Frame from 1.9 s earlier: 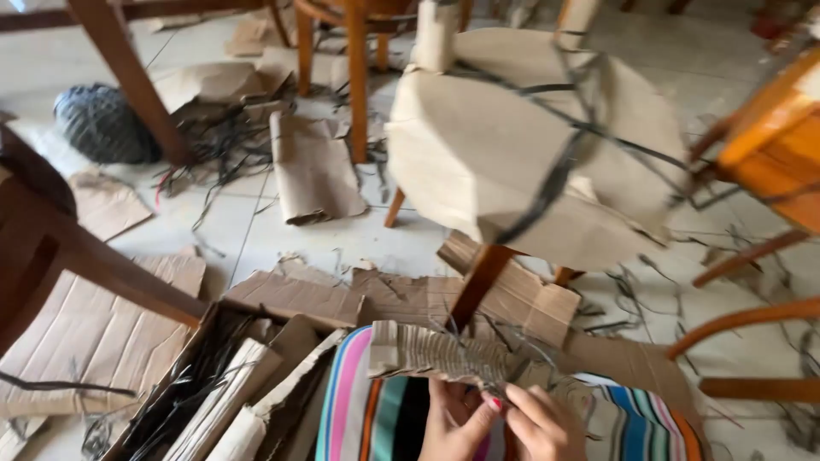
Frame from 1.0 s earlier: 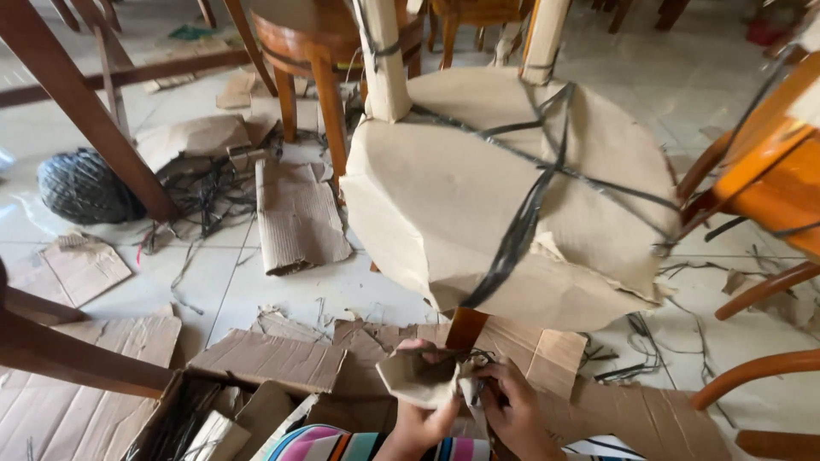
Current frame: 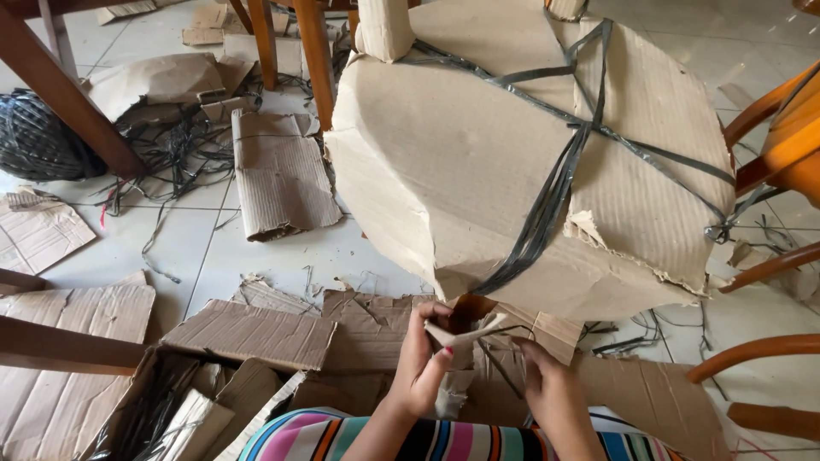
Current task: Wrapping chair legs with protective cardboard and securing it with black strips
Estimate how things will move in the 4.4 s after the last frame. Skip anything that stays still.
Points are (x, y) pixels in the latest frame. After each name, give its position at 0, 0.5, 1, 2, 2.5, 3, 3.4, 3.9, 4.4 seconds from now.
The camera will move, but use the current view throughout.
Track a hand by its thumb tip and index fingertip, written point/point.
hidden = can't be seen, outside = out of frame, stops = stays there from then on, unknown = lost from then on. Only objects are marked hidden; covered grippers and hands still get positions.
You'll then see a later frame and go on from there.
small cardboard sleeve: (459, 352) (463, 328) (456, 317) (451, 333) (447, 332) (439, 322) (442, 321) (446, 311) (439, 314)
short black strip: (502, 333) (512, 329) (523, 326) (504, 312) (501, 308) (477, 314) (473, 325) (490, 326) (468, 347)
left hand: (445, 346)/(449, 312) (457, 306)/(455, 273) (454, 308)/(440, 308) (457, 313)/(435, 294) (455, 310)/(459, 291) (456, 309)/(439, 315) (455, 318)/(473, 328) (478, 336)/(489, 328) (472, 322)/(479, 328)
right hand: (530, 362)/(511, 341) (482, 326)/(490, 325) (529, 340)/(529, 335) (533, 331)/(511, 339) (511, 325)/(519, 346) (511, 339)/(518, 331) (494, 317)/(508, 319) (468, 357)/(474, 345) (479, 326)/(476, 320)

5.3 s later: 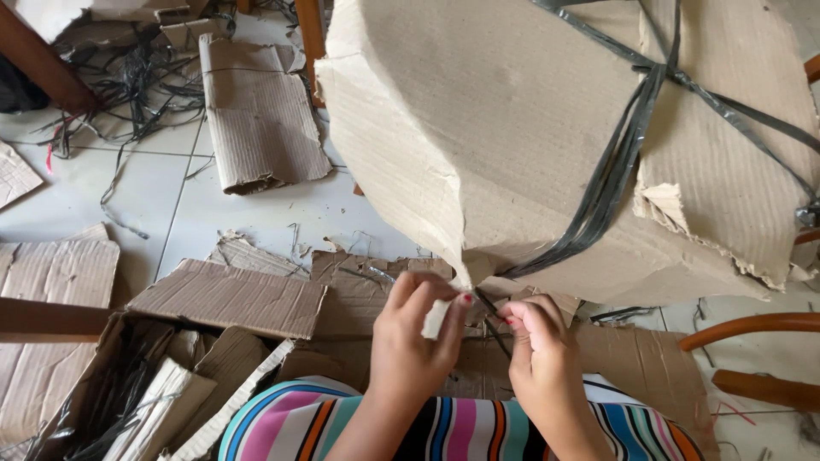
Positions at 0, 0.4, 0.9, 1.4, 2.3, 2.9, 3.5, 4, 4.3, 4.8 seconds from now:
small cardboard sleeve: (455, 314) (470, 298) stops
short black strip: (487, 305) (487, 309) (481, 304) (484, 306) (512, 305) (501, 309) (504, 307) (510, 297) (513, 301) (498, 293)
left hand: (461, 300)/(455, 299) (490, 319)/(486, 315) (464, 304)/(465, 320) (470, 302)/(478, 292) (490, 303)/(497, 291) (489, 305)/(507, 291) (475, 323)/(489, 284) (491, 313)/(455, 271) (496, 308)/(472, 278) (476, 300)/(450, 292)
right hand: (518, 318)/(504, 316) (508, 320)/(501, 315) (536, 285)/(533, 293) (514, 291)/(512, 292) (513, 317)/(513, 307) (515, 311)/(513, 302) (509, 325)/(505, 306) (517, 303)/(507, 316) (518, 306)/(508, 307) (529, 300)/(522, 311)

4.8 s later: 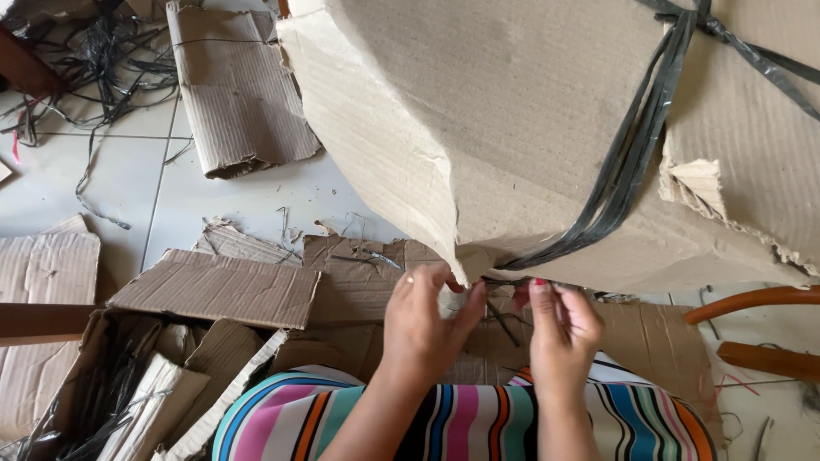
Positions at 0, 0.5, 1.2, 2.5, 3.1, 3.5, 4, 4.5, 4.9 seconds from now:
short black strip: hidden (488, 310) (505, 301) (473, 301) (429, 296) (451, 320) (474, 331) (491, 332) (507, 307)
left hand: (479, 290)/(450, 283) (419, 330)/(415, 276) (445, 321)/(427, 279) (484, 302)/(445, 235) (471, 297)/(458, 317) (447, 343)/(471, 336) (513, 374)/(529, 371) (462, 328)/(470, 312) (480, 315)/(484, 305)
right hand: (535, 288)/(527, 299) (502, 341)/(499, 330) (538, 310)/(532, 307) (489, 293)/(479, 286) (509, 300)/(511, 291) (500, 322)/(502, 306) (500, 330)/(463, 322) (489, 341)/(481, 337) (529, 320)/(515, 317)

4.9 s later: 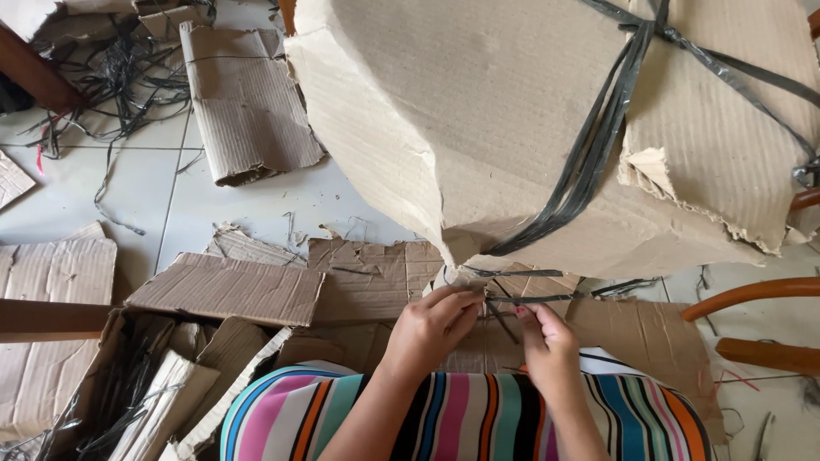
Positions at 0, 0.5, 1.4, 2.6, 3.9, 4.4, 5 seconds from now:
short black strip: (502, 300) (484, 313) (485, 311) (493, 272) (477, 273) (487, 271) (475, 266)
left hand: (476, 306)/(479, 297) (469, 305)/(481, 295) (469, 324)/(476, 319) (474, 273)/(483, 274) (472, 283)/(484, 290) (477, 297)/(480, 292) (435, 272)/(435, 274)
right hand: (524, 313)/(511, 310) (480, 342)/(477, 330) (487, 323)/(474, 296) (492, 271)/(487, 267) (489, 291)/(486, 274) (491, 284)/(483, 291) (513, 259)/(494, 286)

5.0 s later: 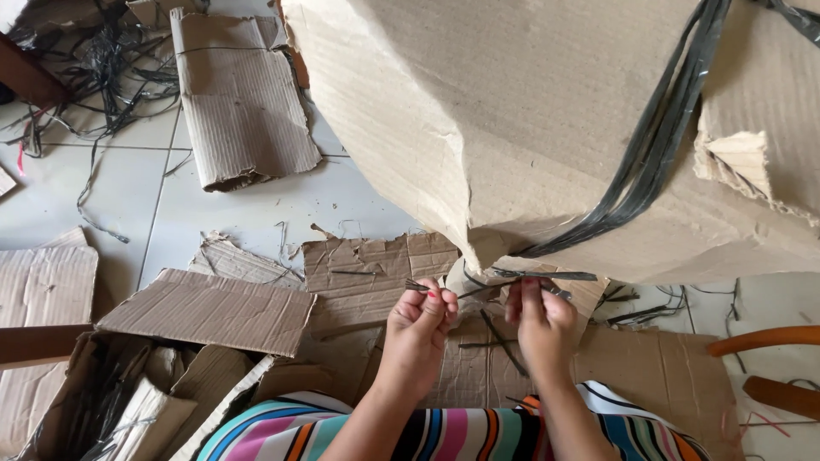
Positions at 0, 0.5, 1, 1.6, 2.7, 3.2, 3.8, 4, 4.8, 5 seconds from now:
left hand: (439, 293)/(438, 295) (481, 296)/(500, 299) (489, 305)/(499, 298) (490, 305)/(487, 296) (482, 295)/(489, 293) (484, 301)/(492, 293) (484, 304)/(491, 296) stops
right hand: (528, 281)/(505, 309) (538, 304)/(533, 297) (481, 343)/(476, 339) (492, 304)/(501, 300) (521, 300)/(526, 295) (488, 321)/(484, 312) (480, 316)/(494, 292) (481, 316)/(482, 293) (495, 317)/(499, 291) (500, 304)/(505, 287)

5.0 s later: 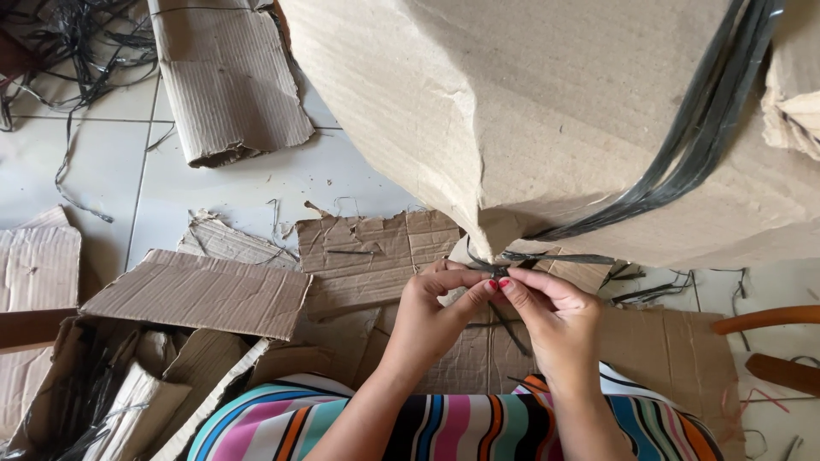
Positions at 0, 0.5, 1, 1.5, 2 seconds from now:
left hand: (492, 286)/(496, 284) (491, 290)/(496, 274) (475, 276)/(476, 272) (453, 302)/(455, 283) (470, 437)/(469, 429)
right hand: (506, 285)/(512, 267) (514, 282)/(519, 269) (511, 273)/(521, 278) (535, 282)/(546, 265) (511, 325)/(514, 313)

